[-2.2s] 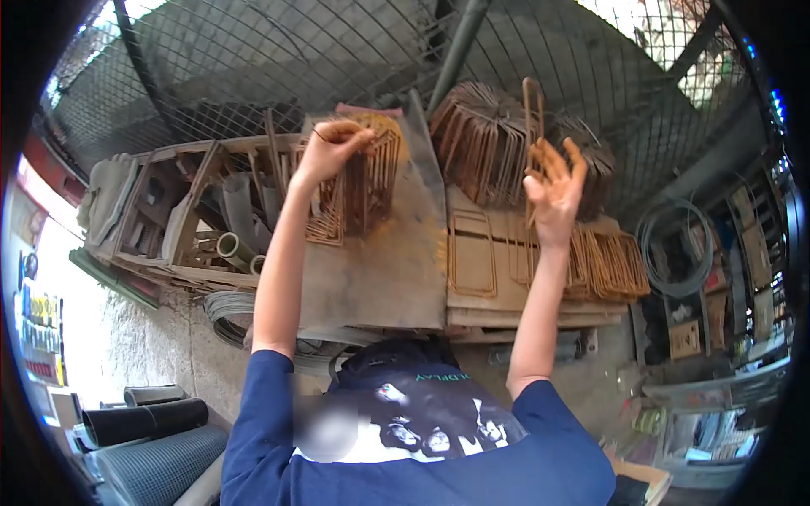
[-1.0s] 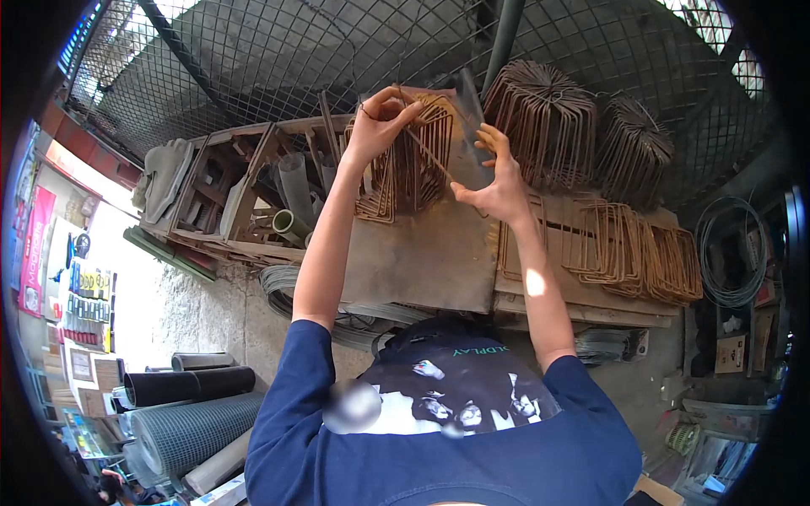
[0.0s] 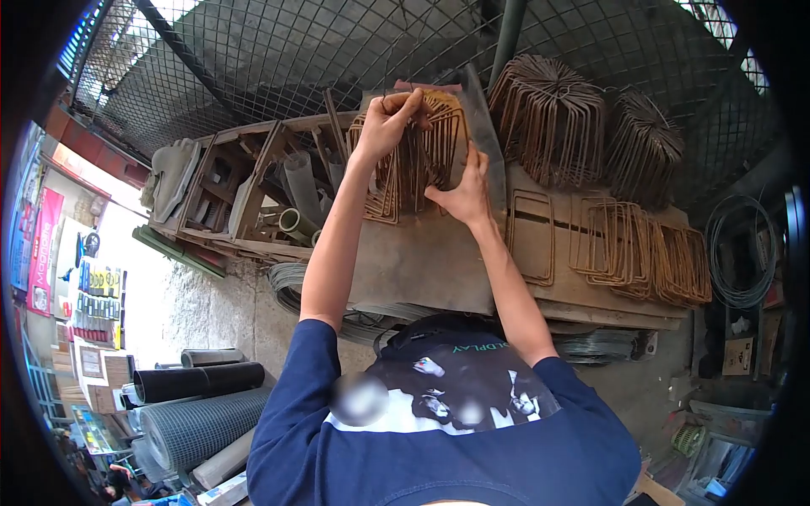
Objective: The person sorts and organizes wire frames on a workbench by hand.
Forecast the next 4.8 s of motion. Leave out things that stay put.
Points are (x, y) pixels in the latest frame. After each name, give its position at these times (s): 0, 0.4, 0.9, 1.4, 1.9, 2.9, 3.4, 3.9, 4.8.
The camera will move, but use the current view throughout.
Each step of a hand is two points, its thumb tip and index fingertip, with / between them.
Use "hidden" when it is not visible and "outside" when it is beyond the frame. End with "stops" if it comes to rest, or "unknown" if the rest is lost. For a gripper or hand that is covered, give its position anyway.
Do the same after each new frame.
thin tie wire: (402, 86) (407, 92) (379, 90) (384, 90) (387, 96) stops
rusty rectangular wire frame: (532, 243) (532, 243) (532, 243) (532, 243) (532, 243) (532, 243) (544, 232) (535, 243) (536, 249)
left hand: (417, 91)/(428, 111) (426, 95)/(436, 111) (401, 91)/(411, 104) (410, 92)/(418, 108) (410, 98)/(417, 118) (399, 92)/(414, 106) stops
right hand: (430, 190)/(474, 142) (434, 197)/(479, 151) (414, 186)/(446, 134) (409, 190)/(444, 143) (416, 179)/(441, 134) (518, 253)/(563, 221) (550, 241)/(572, 217) (539, 255)/(555, 236) (531, 284)/(562, 255)

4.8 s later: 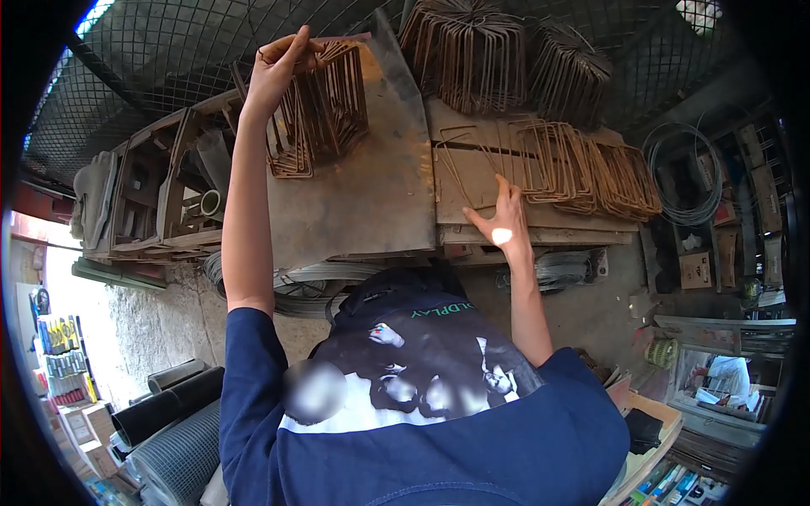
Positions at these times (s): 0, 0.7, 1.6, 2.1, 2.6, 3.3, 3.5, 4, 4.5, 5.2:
thin tie wire: (282, 39) (273, 40) (268, 36) (270, 31) (283, 29) (289, 23) (289, 23) (287, 38) (281, 25) (306, 31)
rusty rectangular wire frame: (468, 175) (474, 170) outside (355, 59) (357, 91) (352, 100) (353, 101) hidden hidden hidden
left hand: (306, 35)/(320, 47) (292, 30)/(311, 39) (312, 33)/(321, 42) (312, 31)/(310, 22) (303, 22)/(325, 36) (289, 16)/(308, 48) (290, 18)/(308, 51) outside (314, 128)/(254, 121) (321, 125)/(260, 139)
right hand: (470, 211)/(497, 178) (470, 197)/(506, 165) (370, 19)/outside (370, 104)/(409, 50) (363, 142)/(405, 95) (335, 145)/(380, 105) (334, 146)/(380, 103) (271, 62)/(280, 46) outside/(297, 21) outside/(328, 26)

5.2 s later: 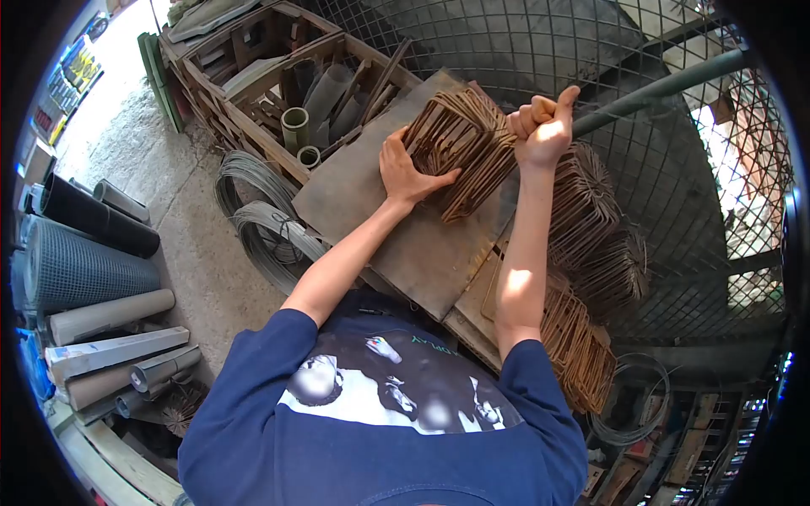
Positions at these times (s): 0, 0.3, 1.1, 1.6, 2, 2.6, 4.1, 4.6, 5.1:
bundle of rusty rectangular wire frames: (461, 147) (462, 156) (474, 173) (489, 172) (499, 170) (476, 193) (453, 147) (447, 171) (442, 182)
thin tie wire: (534, 114) (537, 129) (515, 111) (543, 133) (560, 127) (544, 142) (513, 102) stops
left hand: (454, 167)/(407, 128) (454, 170)/(413, 129) (509, 108)/(508, 123) (513, 63)/(483, 96) (554, 32)/(529, 75) (548, 41)/(518, 83) (503, 22)/(469, 57) (530, 74)/(486, 104) (514, 150)/(511, 130)
right hand: (581, 92)/(548, 127) (582, 107)/(549, 142) (574, 113)/(532, 123) (613, 87)/(591, 115) (643, 81)/(619, 115) (644, 83)/(612, 125) (589, 57)/(554, 95) (578, 59)/(550, 108) (570, 62)/(531, 92)

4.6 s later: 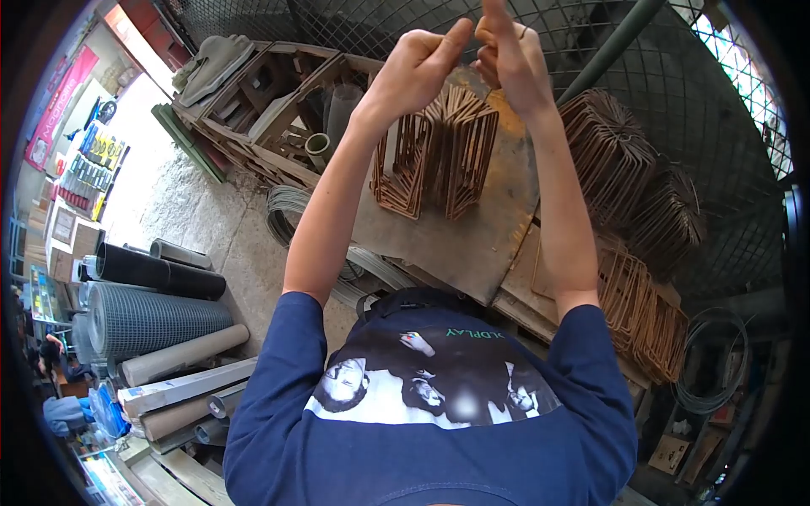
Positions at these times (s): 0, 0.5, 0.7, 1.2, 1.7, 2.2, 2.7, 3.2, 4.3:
thin tie wire: (466, 61) (472, 62) (468, 72) (472, 88) (489, 94) (492, 99) (501, 102) (501, 103) (495, 83)
rusty rectangular wire frame: (548, 262) (548, 262) (548, 262) (548, 262) (548, 262) (550, 248) (650, 178) (574, 83) (495, 163)
left hand: (468, 32)/(445, 76) (492, 111)/(488, 93) (492, 113)/(492, 116) (493, 111)/(492, 113) (487, 109)/(485, 115) (488, 111)/(487, 116) (489, 116)/(485, 120) (491, 117)/(485, 120) (502, 105)/(499, 113)
right hand: outside/(501, 55) (496, 2)/(478, 48) (508, 2)/(488, 48) (518, 82)/(508, 78) (536, 266)/(570, 254) (537, 264)/(575, 260) (644, 229)/(656, 208) (590, 179)/(633, 128) (492, 212)/(536, 182)

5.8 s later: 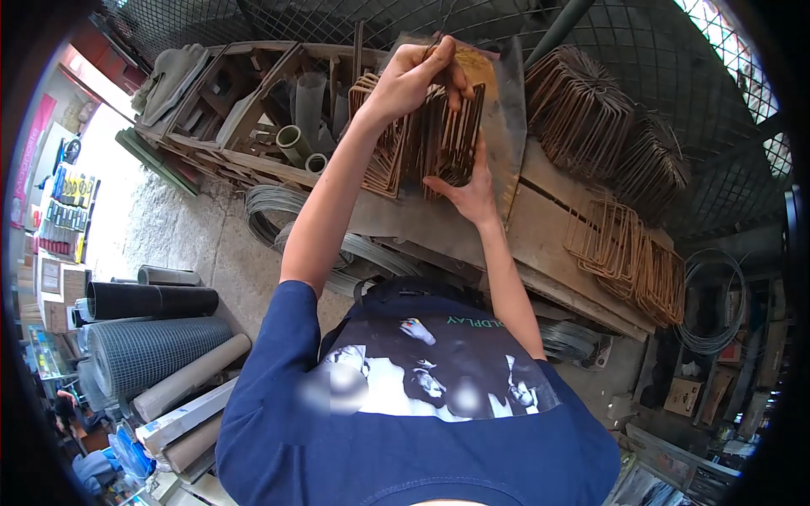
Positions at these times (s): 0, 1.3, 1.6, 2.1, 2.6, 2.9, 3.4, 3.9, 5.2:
right hand: (427, 178)/(477, 125) (564, 222)/(600, 219) (571, 219)/(609, 220) (601, 238)/(640, 228) (589, 229)/(611, 223) (573, 221)/(611, 224) (577, 216)/(616, 223) (580, 209)/(617, 229) (559, 213)/(598, 226)

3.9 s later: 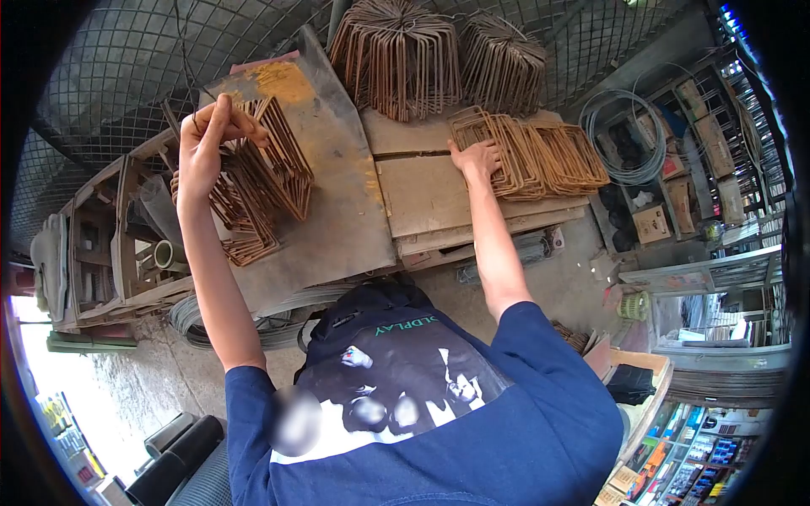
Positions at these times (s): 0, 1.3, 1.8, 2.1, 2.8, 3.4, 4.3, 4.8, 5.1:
loose stack of rusty wire frames: (502, 154) (478, 161) (453, 170) (433, 175) (423, 182) stops
rusty rectangular wire frame: hidden hidden hidden hidden (407, 166) (436, 144) (414, 133) (390, 102) outside
right hand: (449, 144)/(496, 139) (431, 162)/(475, 149) (408, 179)/(449, 157) (372, 186)/(414, 156) (429, 171)/(431, 160) (454, 145)/(466, 131) (433, 136)/(431, 128) (458, 95)/(442, 92) (488, 24)/(461, 6)

